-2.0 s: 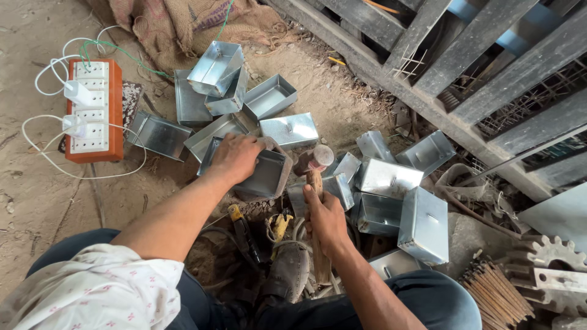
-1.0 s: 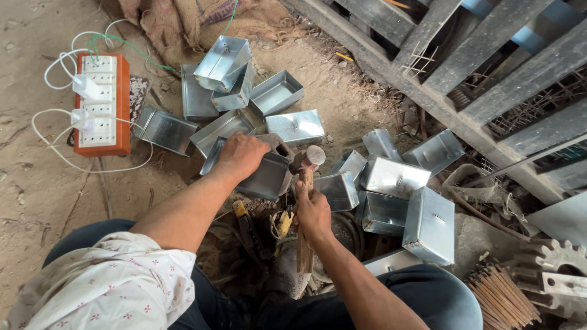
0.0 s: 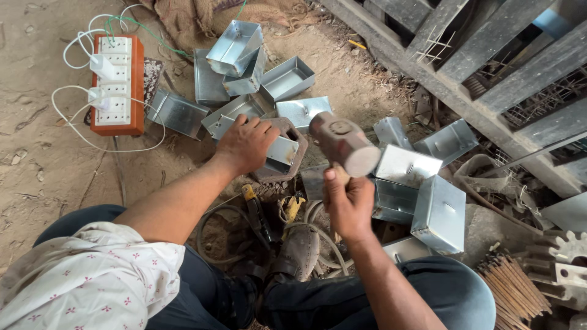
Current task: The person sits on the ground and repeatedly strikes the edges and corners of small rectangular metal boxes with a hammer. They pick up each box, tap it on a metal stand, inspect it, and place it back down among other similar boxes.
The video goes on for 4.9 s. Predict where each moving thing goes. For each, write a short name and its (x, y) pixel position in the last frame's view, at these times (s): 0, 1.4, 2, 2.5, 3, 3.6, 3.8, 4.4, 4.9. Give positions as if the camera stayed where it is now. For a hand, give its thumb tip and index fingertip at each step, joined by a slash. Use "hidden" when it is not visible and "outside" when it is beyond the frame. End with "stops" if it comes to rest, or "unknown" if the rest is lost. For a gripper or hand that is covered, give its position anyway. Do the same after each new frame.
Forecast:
wooden-handled hammer: (340, 165) (321, 166) (311, 188) (319, 181) (311, 165) (316, 166) (314, 162) (310, 163) (319, 162)
welded rectangular metal box: (259, 147) (260, 140) (273, 136) (256, 151) stops
left hand: (263, 139)/(269, 135) (253, 123)/(271, 111) (279, 120)/(280, 81) (259, 136)/(273, 131) (265, 143)/(273, 137) (266, 144)/(276, 137) (267, 144)/(274, 139) (266, 145)/(273, 140) (267, 145)/(277, 136)
right hand: (328, 170)/(323, 183) (311, 176)/(315, 193) (300, 195)/(310, 212) (305, 187)/(307, 200) (311, 171)/(308, 189) (309, 169)/(315, 182) (306, 168)/(319, 184) (301, 167)/(315, 184) (313, 168)/(319, 189)

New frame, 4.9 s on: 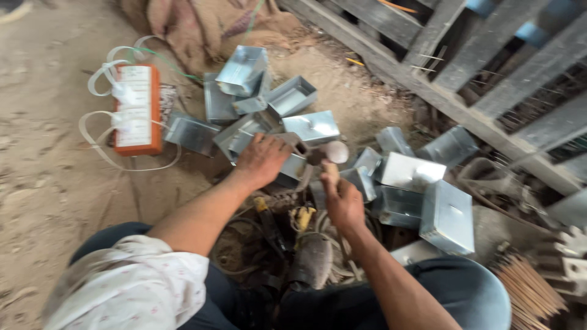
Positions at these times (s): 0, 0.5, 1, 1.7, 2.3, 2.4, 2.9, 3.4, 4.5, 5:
wooden-handled hammer: (330, 170) (323, 185) (333, 165) (325, 169) (317, 188) (314, 190) (318, 195) (317, 189) (321, 181) (325, 175)
welded rectangular metal box: (270, 159) (273, 163) (271, 159) (270, 159) (298, 143) (301, 141) (296, 142) (277, 148) (265, 155) (265, 154)
left hand: (280, 155)/(289, 146) (278, 157)/(289, 150) (276, 152)/(288, 147) (276, 154)/(287, 147) (284, 129)/(307, 104) (296, 121)/(311, 95) (296, 120)/(302, 96) (268, 136)/(284, 119) (274, 151)/(280, 141) (276, 151)/(284, 141)
right hand: (325, 175)/(331, 195) (315, 191)/(322, 213) (329, 175)/(330, 194) (316, 174)/(327, 191) (309, 187)/(317, 206) (303, 197)/(316, 211) (304, 198)/(318, 209) (305, 196)/(315, 207) (312, 187)/(322, 201) (317, 179)/(325, 188)

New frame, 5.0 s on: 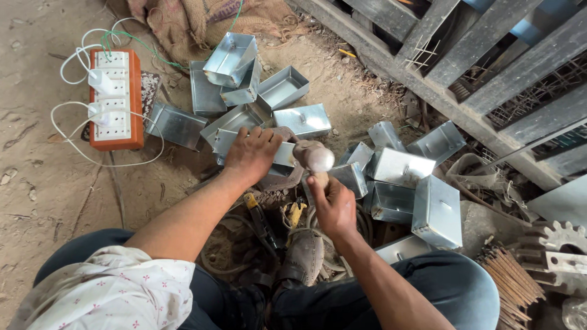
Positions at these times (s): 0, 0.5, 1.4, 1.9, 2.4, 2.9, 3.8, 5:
wooden-handled hammer: (318, 174) (317, 165) (319, 160) (322, 156) (318, 179) (311, 195) stops
welded rectangular metal box: (255, 151) (253, 154) (253, 153) (255, 154) (270, 153) (299, 143) (295, 145) (294, 146)
left hand: (267, 149)/(275, 138) (264, 147)/(274, 140) (259, 148)/(275, 139) (260, 148)/(277, 138) (265, 134)/(284, 121) (278, 117)/(306, 88) (265, 124)/(303, 98) (265, 126)/(304, 97)
right hand: (310, 178)/(318, 187) (311, 172)/(316, 194) (311, 167)/(323, 190) (315, 165)/(317, 184) (309, 185)/(311, 206) (299, 199)/(307, 203) (296, 196)/(305, 199) (295, 197)/(304, 204)

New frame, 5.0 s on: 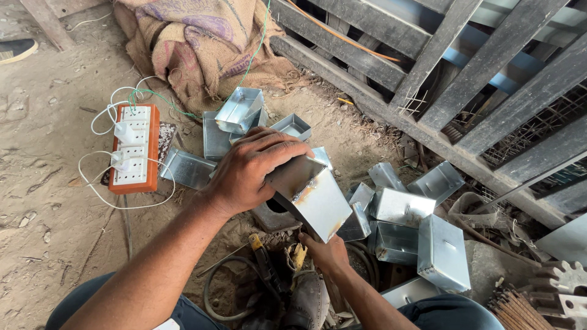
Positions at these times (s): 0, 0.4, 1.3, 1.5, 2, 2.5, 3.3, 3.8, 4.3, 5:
wooden-handled hammer: (315, 236) (315, 236) (315, 235) (314, 235) (312, 229) hidden hidden (320, 235) (352, 198) (325, 205)
welded rectangular metal box: (299, 189) (298, 190) (296, 188) (296, 188) (290, 162) (298, 188) (302, 189) (294, 176) (278, 190) (279, 191)
left hand: (274, 171)/(307, 147) (273, 170)/(306, 146) (272, 169)/(306, 143) (271, 168)/(305, 144) (265, 137)/(274, 125) (285, 164)/(295, 148) (288, 168)/(293, 149) (273, 159)/(272, 144) (262, 176)/(262, 166) (262, 183)/(259, 168)
right hand: (301, 237)/(311, 243) (301, 237)/(311, 242) (303, 238)/(312, 244) (302, 237)/(314, 242) (301, 237)/(311, 248) (306, 243)/(306, 234) (306, 249)/(306, 243) (309, 237)/(308, 245) (349, 206)/(342, 224) (321, 216)/(328, 232)

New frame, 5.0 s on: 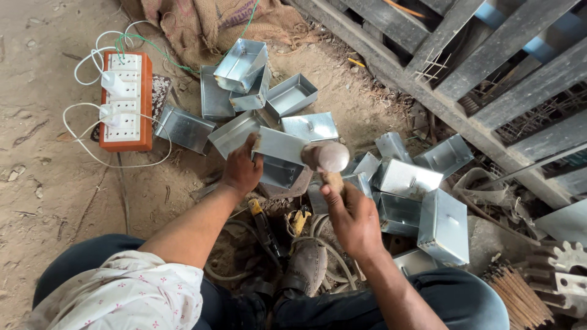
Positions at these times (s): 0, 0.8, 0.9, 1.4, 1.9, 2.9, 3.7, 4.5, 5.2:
wooden-handled hammer: (330, 175) (345, 178) (344, 177) (323, 252) (324, 253) (316, 199) stops
welded rectangular metal box: (279, 158) (280, 158) (280, 155) (301, 138) (300, 138) (291, 103) (283, 97) stops
left hand: (261, 148)/(258, 131) (264, 146)/(262, 131) (266, 136)/(263, 120) (285, 111)/(294, 107) (284, 110)/(295, 106) (281, 103)/(299, 97) (270, 97)/(293, 94) stops
right hand: (326, 187)/(330, 203) (339, 185)/(334, 206) (336, 188)/(333, 207) (312, 215)/(314, 221) (315, 219)/(314, 223) (304, 208)/(312, 222) stops

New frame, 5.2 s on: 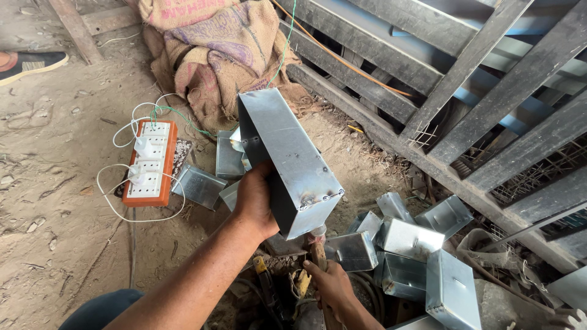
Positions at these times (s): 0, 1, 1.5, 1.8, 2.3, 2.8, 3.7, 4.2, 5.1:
wooden-handled hammer: (317, 254) (354, 217) (352, 236) (334, 231) (337, 222) (321, 233) (328, 228) (334, 227) (326, 224)
welded rectangular metal box: (286, 162) (305, 205) (297, 233) (283, 239) (267, 213) (266, 216) (271, 216) stops
left hand: (273, 159)/(296, 158) (289, 204)/(295, 211) (298, 228)/(303, 194) (283, 222)/(303, 215) (272, 206)/(284, 198) (273, 209)/(282, 203) stops
right hand: (306, 262)/(317, 277) (321, 243)/(361, 213) (331, 244)/(356, 223) (309, 244)/(338, 223) (336, 229)/(330, 235) (316, 239)/(323, 251) (318, 232)/(321, 242) (324, 231)/(326, 234) (318, 231)/(323, 253)

